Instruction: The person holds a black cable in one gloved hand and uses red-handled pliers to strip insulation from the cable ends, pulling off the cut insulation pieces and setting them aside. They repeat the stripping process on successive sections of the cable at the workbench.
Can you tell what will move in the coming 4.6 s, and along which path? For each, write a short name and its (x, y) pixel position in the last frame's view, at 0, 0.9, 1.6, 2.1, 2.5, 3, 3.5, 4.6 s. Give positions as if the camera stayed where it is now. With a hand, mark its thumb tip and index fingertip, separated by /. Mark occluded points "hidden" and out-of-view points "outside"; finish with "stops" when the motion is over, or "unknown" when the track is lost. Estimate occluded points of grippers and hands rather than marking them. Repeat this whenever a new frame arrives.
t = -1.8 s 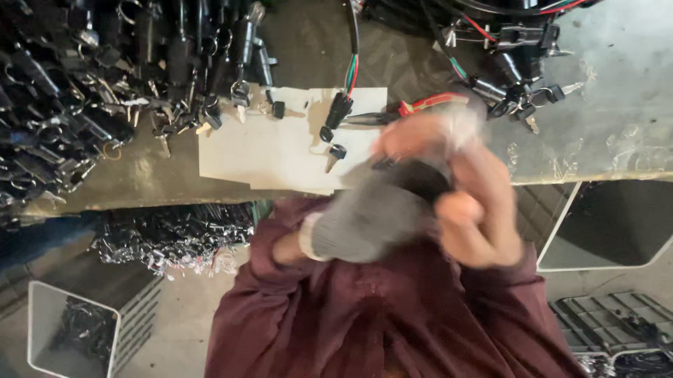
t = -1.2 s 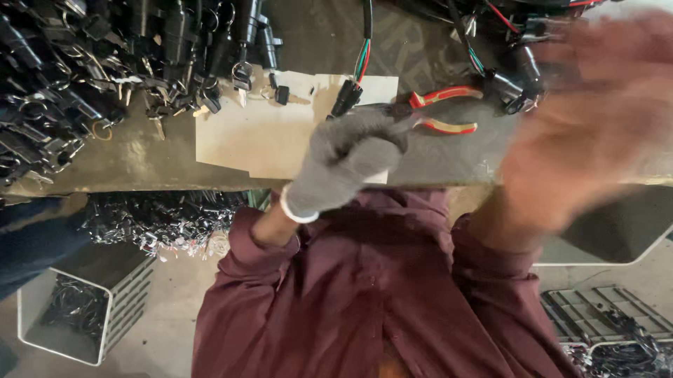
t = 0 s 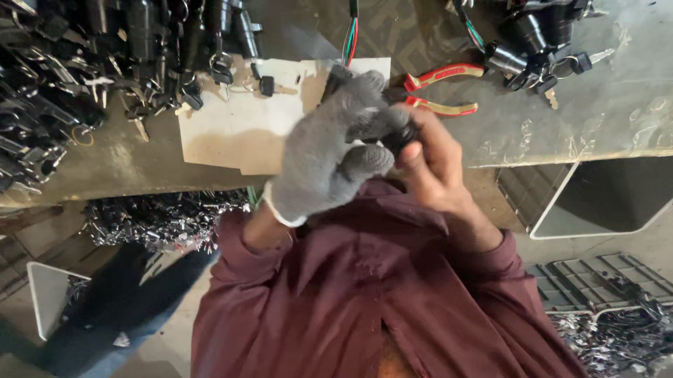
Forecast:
red-handled needle-nose pliers: (419, 91) (419, 91) (419, 91) (417, 141) (414, 131) (420, 135) (420, 137) (421, 96)
black cable with key switch: (391, 134) (367, 163) (380, 112) (400, 148) (381, 138) (400, 123) (395, 148) hidden
left hand: (391, 153)/(380, 105) (392, 195)/(398, 173) (360, 138)/(365, 107) (371, 177)/(378, 142) (390, 165)/(371, 99) (373, 144)/(373, 107) (393, 173)/(396, 112) (350, 82)/(315, 58)
right hand: (399, 146)/(390, 116) (399, 197)/(369, 163) (413, 115)/(454, 81) (385, 134)/(416, 116) (393, 127)/(411, 100) (409, 136)/(428, 121) (384, 128)/(414, 116) (387, 115)/(438, 73)

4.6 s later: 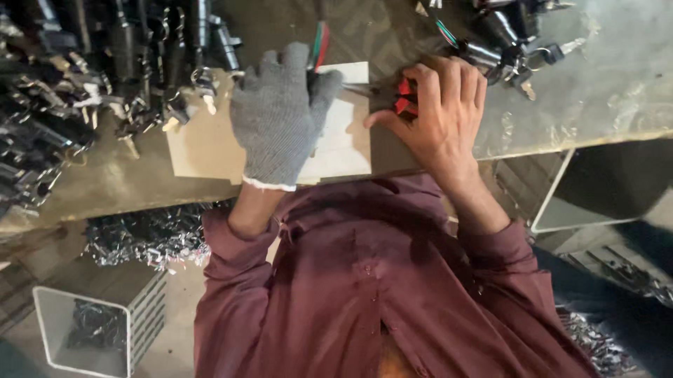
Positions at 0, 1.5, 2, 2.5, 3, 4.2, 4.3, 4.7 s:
red-handled needle-nose pliers: (400, 97) (420, 85) (420, 85) (420, 85) (420, 85) (420, 85) (420, 85) (443, 96)
black cable with key switch: (313, 71) (413, 185) (350, 114) (357, 142) (361, 141) (374, 120) (351, 112) (360, 112)
left hand: (331, 89)/(295, 68) (424, 233)/(430, 209) (312, 140)/(354, 126) (345, 153)/(354, 129) (385, 163)/(361, 131) (380, 150)/(373, 109) (355, 141)/(358, 96) (347, 141)/(357, 112)
right hand: (371, 118)/(416, 74) (481, 233)/(448, 216) (505, 68)/(466, 49) (383, 148)/(382, 105) (383, 153)/(380, 126) (391, 137)/(406, 89) (360, 168)/(392, 100) (424, 104)/(449, 71)

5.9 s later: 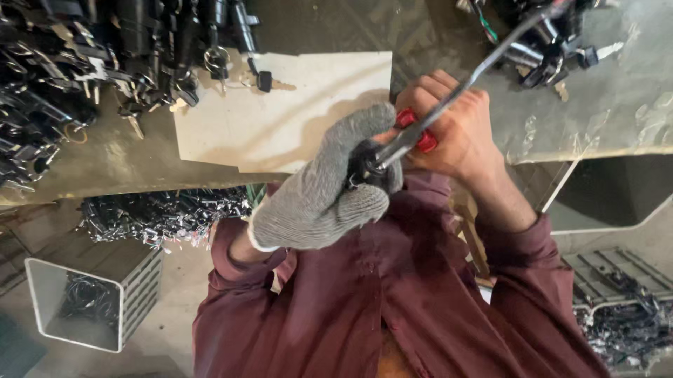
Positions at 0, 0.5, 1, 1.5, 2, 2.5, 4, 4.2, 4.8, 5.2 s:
red-handled needle-nose pliers: (410, 136) (407, 144) (398, 149) (404, 150) (413, 82) stops
black cable with key switch: (376, 160) (379, 145) (385, 133) (374, 162) hidden hidden hidden hidden hidden hidden
black cable with key switch: hidden hidden hidden hidden hidden hidden (494, 252) (475, 204) (379, 130) (374, 141)
left hand: (381, 190)/(379, 115) (382, 164)/(362, 114) (385, 154)/(359, 99) (368, 181)/(365, 136) (159, 81)/(2, 45) (375, 139)/(337, 61) (462, 261)/(467, 247) (448, 217)/(447, 195) (381, 144)/(368, 118) (387, 157)/(376, 123)
right hand: (377, 132)/(410, 111) (389, 134)/(409, 121) (386, 153)/(404, 130) (375, 144)/(396, 113) unknown

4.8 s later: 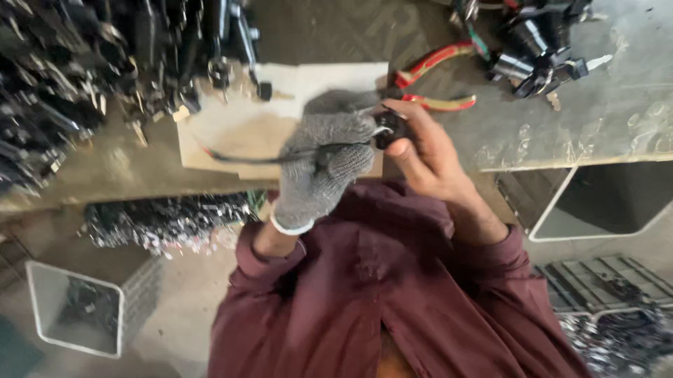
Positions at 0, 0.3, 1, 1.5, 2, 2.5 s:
red-handled needle-nose pliers: (410, 89) (410, 89) (410, 89) (410, 89) (405, 93) (428, 133)
black cable with key switch: (373, 136) (370, 147) (375, 138) (347, 165) (317, 99) (382, 154)
left hand: (375, 150)/(362, 125) (382, 163)/(371, 130) (381, 157)/(386, 121) (383, 192)/(390, 172) (329, 119)/(341, 86) (358, 169)/(373, 136)
right hand: (388, 147)/(385, 107) (389, 153)/(382, 121) (381, 152)/(369, 147) (391, 192)/(356, 158) (365, 145)/(404, 68) (404, 134)/(407, 112)

